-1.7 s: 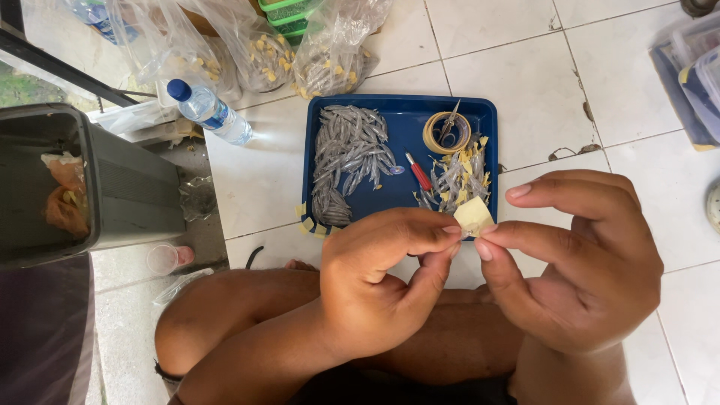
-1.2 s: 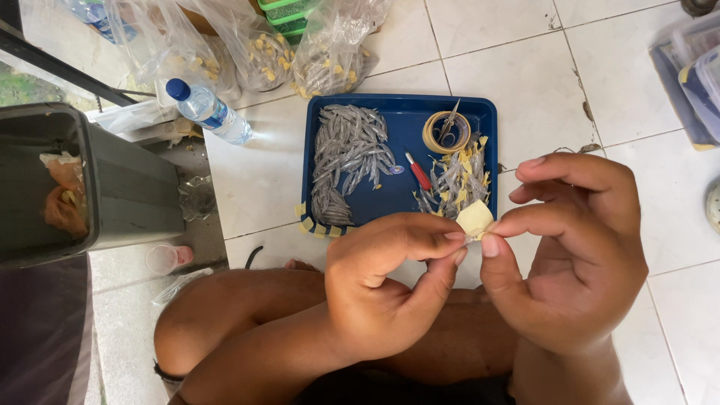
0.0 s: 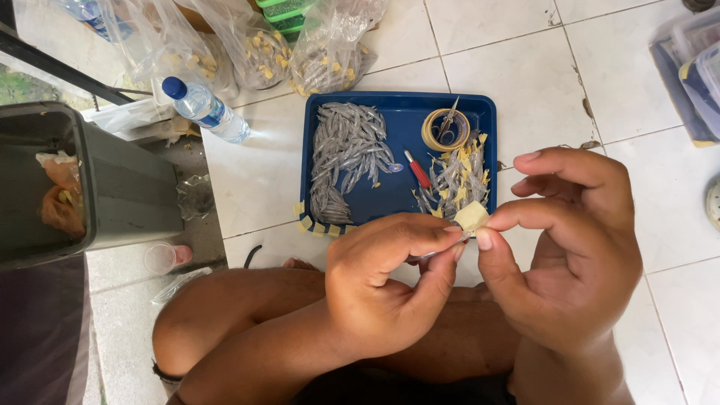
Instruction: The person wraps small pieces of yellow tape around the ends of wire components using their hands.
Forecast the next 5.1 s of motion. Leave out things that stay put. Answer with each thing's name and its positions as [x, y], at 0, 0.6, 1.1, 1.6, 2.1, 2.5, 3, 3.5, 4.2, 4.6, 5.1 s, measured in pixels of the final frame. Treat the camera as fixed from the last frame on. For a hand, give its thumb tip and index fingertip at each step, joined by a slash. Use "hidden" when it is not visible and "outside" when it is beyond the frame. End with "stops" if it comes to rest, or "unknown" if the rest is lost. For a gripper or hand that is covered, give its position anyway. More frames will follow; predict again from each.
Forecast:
small yellow tape piece: [471, 217] [475, 214] [472, 212] [468, 211] [459, 211] [453, 199] [456, 207] [463, 226] [453, 232] stops
slim gray component: [434, 251] [469, 237] [466, 234] hidden hidden hidden hidden hidden hidden hidden hidden
left hand: [457, 244]/[457, 242] [459, 242]/[463, 251] [431, 238]/[457, 245] [428, 232]/[456, 247] [431, 227]/[450, 241] [422, 216]/[432, 234] [403, 211]/[439, 220] [410, 210]/[453, 230] [394, 208]/[442, 228] [402, 209]/[444, 230] [391, 207]/[442, 230]
right hand: [486, 222]/[490, 222] [487, 222]/[494, 221] [485, 217]/[486, 220] [486, 215]/[485, 216] [471, 213]/[479, 210] [474, 219]/[461, 199] [492, 195]/[457, 199] [466, 220]/[467, 226] [472, 220]/[464, 228] [462, 223]/[472, 223] [468, 231]/[455, 239]

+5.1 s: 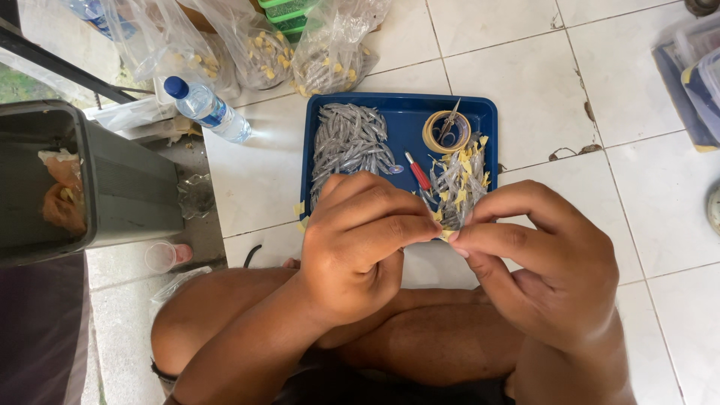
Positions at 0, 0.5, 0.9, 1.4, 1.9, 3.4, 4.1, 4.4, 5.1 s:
small yellow tape piece: [449, 235] [445, 244] [444, 244] [450, 243] [464, 254] [456, 207] [463, 220] [467, 222] [452, 205]
slim gray component: hidden hidden [435, 238] [436, 242] [436, 254] [436, 220] [445, 234] [442, 235] [433, 208]
left hand: [389, 208]/[440, 232] [396, 213]/[435, 240] [391, 215]/[438, 232] [381, 219]/[434, 235] [417, 256]/[439, 260] [424, 218]/[430, 221] [444, 240]/[438, 237] [439, 237]/[437, 237] [432, 211]/[436, 200]
right hand: [466, 233]/[454, 241] [474, 236]/[450, 249] [468, 231]/[450, 247] [457, 244]/[449, 249] [448, 261]/[449, 238] [461, 225]/[450, 186] [474, 227]/[472, 229] [474, 242]/[491, 203] [536, 196]/[487, 179]

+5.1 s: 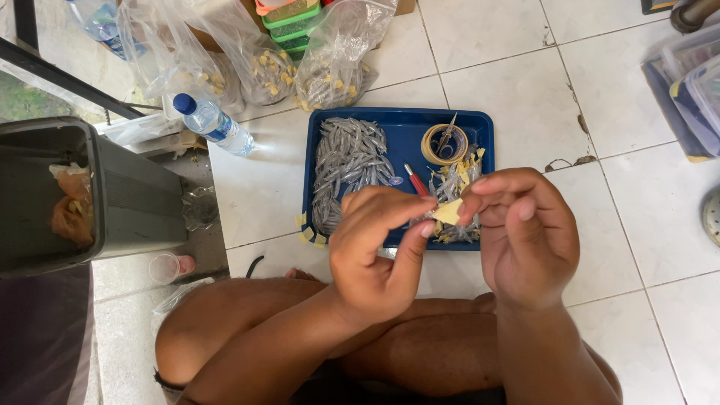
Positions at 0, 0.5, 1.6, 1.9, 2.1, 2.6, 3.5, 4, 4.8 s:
small yellow tape piece: [448, 213] [425, 181] hidden hidden hidden hidden hidden hidden hidden
slim gray component: [430, 216] [429, 222] [487, 187] hidden hidden hidden hidden hidden hidden
small yellow tape piece: hidden hidden [376, 246] [376, 246] [376, 246] [375, 244] [383, 238] [379, 274] [430, 252]
slim gray component: hidden hidden hidden hidden hidden hidden [362, 247] [363, 282] [383, 272]
left hand: [429, 219]/[432, 208] [422, 211]/[420, 189] [319, 176]/[316, 169] [347, 190]/[348, 181] [343, 205]/[348, 198] [339, 216]/[341, 215] [381, 246]/[380, 247] [372, 282]/[372, 283] [382, 254]/[398, 255]
right hand: [526, 204]/[482, 189] [501, 196]/[477, 194] [492, 190]/[491, 183] [463, 191]/[474, 182] [423, 201]/[421, 192] [379, 244]/[376, 245] [377, 248]/[384, 239] [382, 276]/[385, 253] [426, 261]/[434, 255]

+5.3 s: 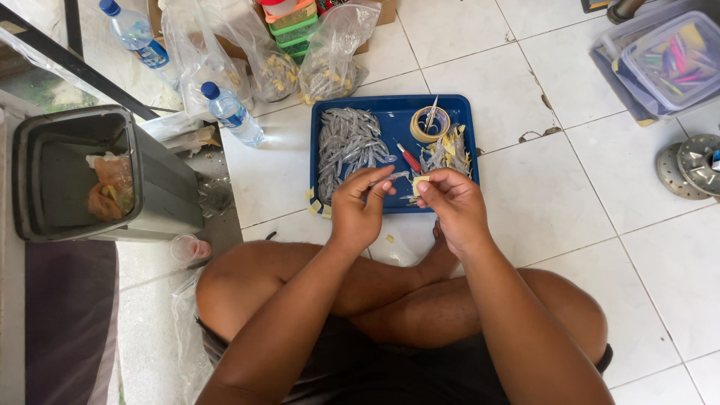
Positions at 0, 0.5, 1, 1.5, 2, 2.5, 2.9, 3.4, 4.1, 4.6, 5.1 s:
slim gray component: [389, 179] [394, 187] [394, 192] [393, 194] [392, 197] [391, 198] [392, 199] [390, 195] [392, 197] [395, 203] [389, 200]
left hand: [387, 180]/[392, 167] [395, 184]/[401, 181] [397, 189]/[403, 187] [398, 193]/[403, 188] [400, 194]/[404, 191] [400, 194]/[404, 192] [400, 197]/[404, 194] [394, 192]/[399, 191] [402, 193]/[400, 186] [407, 202]/[407, 191] [406, 197]/[399, 189]
right hand: [421, 184]/[421, 180] [418, 184]/[422, 179] [416, 185]/[420, 182] [412, 186]/[417, 183] [411, 187]/[416, 184] [409, 187]/[415, 184] [407, 189]/[414, 185] [410, 190]/[417, 178] stops

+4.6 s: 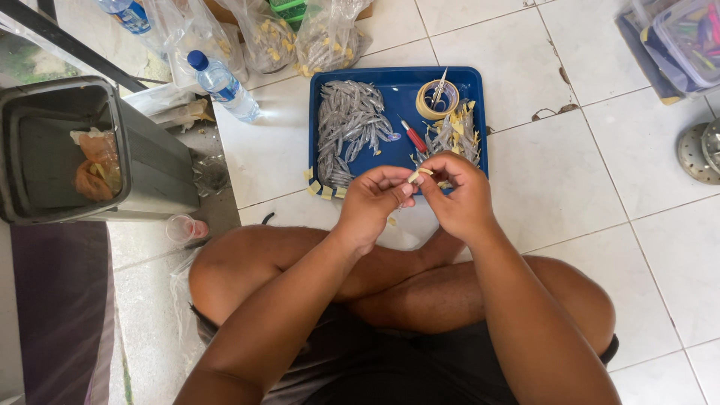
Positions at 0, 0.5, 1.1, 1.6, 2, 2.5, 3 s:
right hand: [416, 173]/[420, 172] [418, 171]/[429, 159] [421, 173]/[416, 178] [418, 175]/[415, 177] [417, 179]/[417, 181] [423, 178]/[424, 178] [426, 180]/[428, 178]

